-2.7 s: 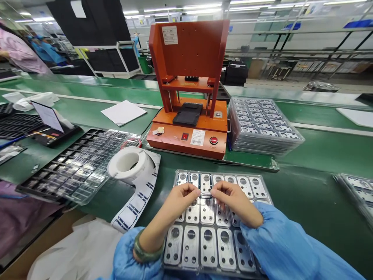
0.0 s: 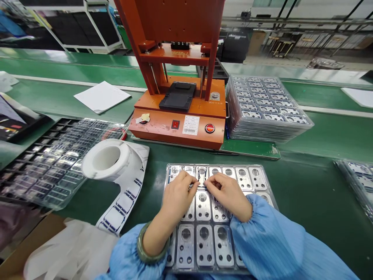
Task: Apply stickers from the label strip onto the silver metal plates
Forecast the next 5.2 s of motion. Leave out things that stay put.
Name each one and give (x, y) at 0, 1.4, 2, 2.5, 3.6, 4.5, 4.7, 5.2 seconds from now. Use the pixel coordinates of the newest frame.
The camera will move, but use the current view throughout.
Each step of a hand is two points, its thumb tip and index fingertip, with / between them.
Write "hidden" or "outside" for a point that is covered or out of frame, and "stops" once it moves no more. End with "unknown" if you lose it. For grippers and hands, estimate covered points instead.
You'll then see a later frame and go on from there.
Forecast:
silver metal plate: (202, 176) (202, 176) (211, 166) (207, 171) (203, 177) (196, 188) stops
dark blue U-shaped sticker: (202, 180) (201, 180) (210, 173) (206, 177) (203, 182) (196, 194) stops
left hand: (195, 183)/(196, 186) (196, 183)/(196, 185) (194, 186)/(194, 165) (194, 178)/(201, 173) (198, 180)/(198, 183) (189, 182)/(194, 186) (188, 185)/(194, 188) (185, 183)/(190, 192)
right hand: (207, 182)/(207, 187) (207, 184)/(208, 185) (216, 181)/(217, 182) (212, 184)/(213, 185) (207, 189)/(210, 191) (203, 199)/(205, 202) (203, 199)/(205, 203) (207, 201)/(203, 204)

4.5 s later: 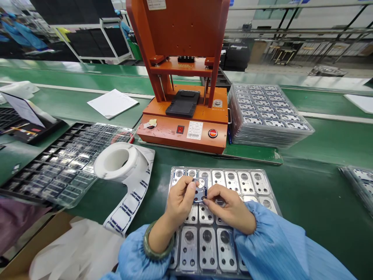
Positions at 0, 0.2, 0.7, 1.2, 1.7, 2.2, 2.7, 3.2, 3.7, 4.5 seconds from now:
silver metal plate: (199, 191) (199, 191) (198, 192) (197, 193) (203, 205) (206, 215) (205, 218) (205, 220) (197, 195) (208, 176)
dark blue U-shaped sticker: (199, 195) (199, 196) (198, 196) (198, 198) (202, 212) (205, 221) (204, 224) (204, 226) (198, 202) (208, 180)
left hand: (193, 184)/(197, 188) (192, 186)/(198, 190) (189, 184)/(194, 193) (190, 182)/(193, 193) (199, 188)/(199, 202) (204, 196)/(202, 212) (206, 198)/(203, 213) (206, 200)/(203, 214) (190, 182)/(192, 195) (187, 174)/(190, 174)
right hand: (207, 200)/(208, 203) (206, 200)/(208, 204) (210, 202)/(206, 205) (210, 199)/(206, 196) (210, 193)/(208, 198) (207, 195)/(213, 204) (209, 198)/(211, 207) (211, 205)/(212, 207) (209, 201)/(208, 205) (210, 183)/(215, 193)

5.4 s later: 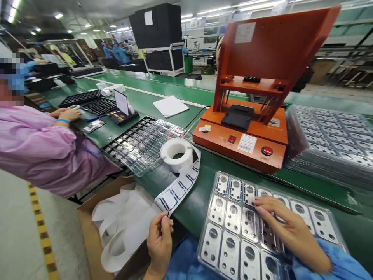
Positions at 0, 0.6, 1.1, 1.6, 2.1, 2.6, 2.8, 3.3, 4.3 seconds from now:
dark blue U-shaped sticker: hidden hidden (162, 210) (148, 215) (145, 218) (132, 221) (134, 222) (129, 222) (180, 198)
left hand: (166, 216)/(164, 211) (159, 218)/(152, 221) (162, 217)/(157, 214) (150, 220)/(150, 221) (145, 223)/(145, 218) (132, 227)/(133, 219) (137, 229)/(137, 223) (129, 236)/(129, 225) (169, 203)/(176, 195)
right hand: (261, 212)/(256, 210) (230, 238)/(225, 240) (207, 238)/(206, 245) (168, 235)/(162, 227) (158, 230)/(157, 216) (155, 234)/(154, 216) (155, 234)/(158, 215) (155, 232)/(156, 214) (186, 206)/(187, 204)

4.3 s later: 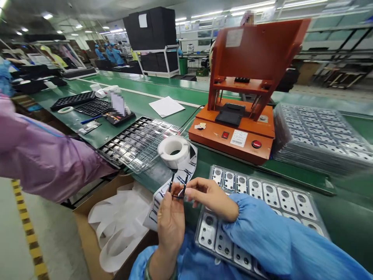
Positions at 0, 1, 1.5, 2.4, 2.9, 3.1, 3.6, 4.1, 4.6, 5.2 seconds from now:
dark blue U-shaped sticker: (178, 187) (259, 194) (257, 188) stops
left hand: (168, 192)/(174, 186) (254, 189)/(247, 193) (252, 185)/(250, 190) (252, 186)/(251, 190) (251, 186)/(251, 191) (251, 186)/(251, 191) (252, 186)/(251, 191) (252, 188)/(252, 191) stops
right hand: (183, 191)/(184, 192) (267, 194)/(267, 201) (264, 190)/(262, 193) (263, 190)/(264, 196) (263, 190)/(262, 195) (263, 190)/(263, 195) (263, 190)/(261, 195) (264, 191)/(262, 195) (266, 194)/(263, 195) (265, 194)/(264, 198)

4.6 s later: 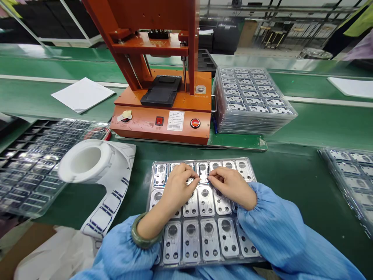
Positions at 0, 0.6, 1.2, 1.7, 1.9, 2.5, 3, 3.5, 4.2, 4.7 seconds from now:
silver metal plate: (203, 172) (203, 172) (203, 172) (207, 167) (207, 168) (203, 178) (199, 180) (199, 182) (199, 185) (195, 182)
dark blue U-shaped sticker: (203, 177) (203, 177) (203, 177) (207, 173) (207, 174) (203, 181) (199, 185) (199, 187) (199, 191) (196, 188)
left hand: (197, 178)/(198, 180) (198, 178)/(199, 180) (198, 179)/(199, 179) (195, 177)/(198, 174) (195, 174)/(197, 169) (200, 178)/(200, 184) (193, 178)/(197, 177) (190, 178)/(197, 174) (191, 175)/(196, 173) (190, 172)/(194, 173)
right hand: (212, 177)/(209, 180) (211, 178)/(211, 182) (208, 180)/(210, 180) (212, 176)/(214, 177) (213, 178)/(215, 180) (210, 182)/(211, 184) (206, 188)/(207, 192) (204, 190)/(207, 193) (215, 204)/(205, 191) (202, 195)/(206, 199)

